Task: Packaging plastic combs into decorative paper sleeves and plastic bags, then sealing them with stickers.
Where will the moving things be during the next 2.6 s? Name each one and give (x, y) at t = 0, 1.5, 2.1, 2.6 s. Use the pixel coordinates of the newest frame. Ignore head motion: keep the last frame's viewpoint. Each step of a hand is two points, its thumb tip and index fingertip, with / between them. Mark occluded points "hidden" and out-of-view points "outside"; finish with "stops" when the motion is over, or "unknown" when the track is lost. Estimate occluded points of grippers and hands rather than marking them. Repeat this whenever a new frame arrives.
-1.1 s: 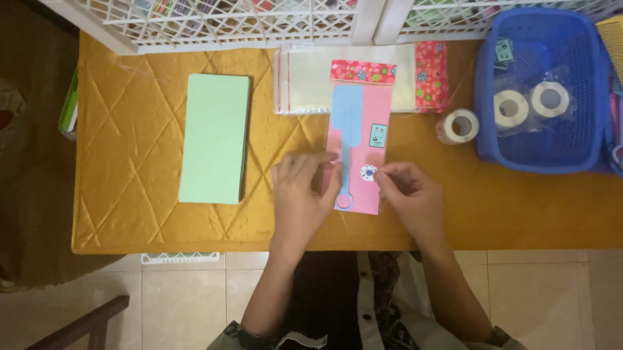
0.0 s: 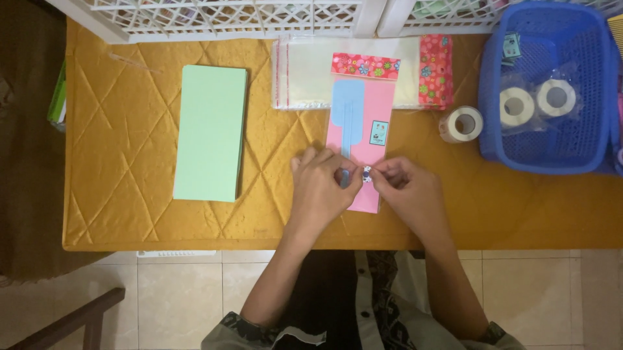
pink packet with blue comb: (359, 132) (359, 132) (361, 139) (367, 142)
left hand: (363, 172)/(353, 177) (355, 173)/(340, 178) (350, 163)/(327, 159) (345, 166)/(333, 157)
right hand: (371, 176)/(378, 172) (366, 173)/(397, 152) (374, 169)/(384, 163) (372, 174)/(375, 145)

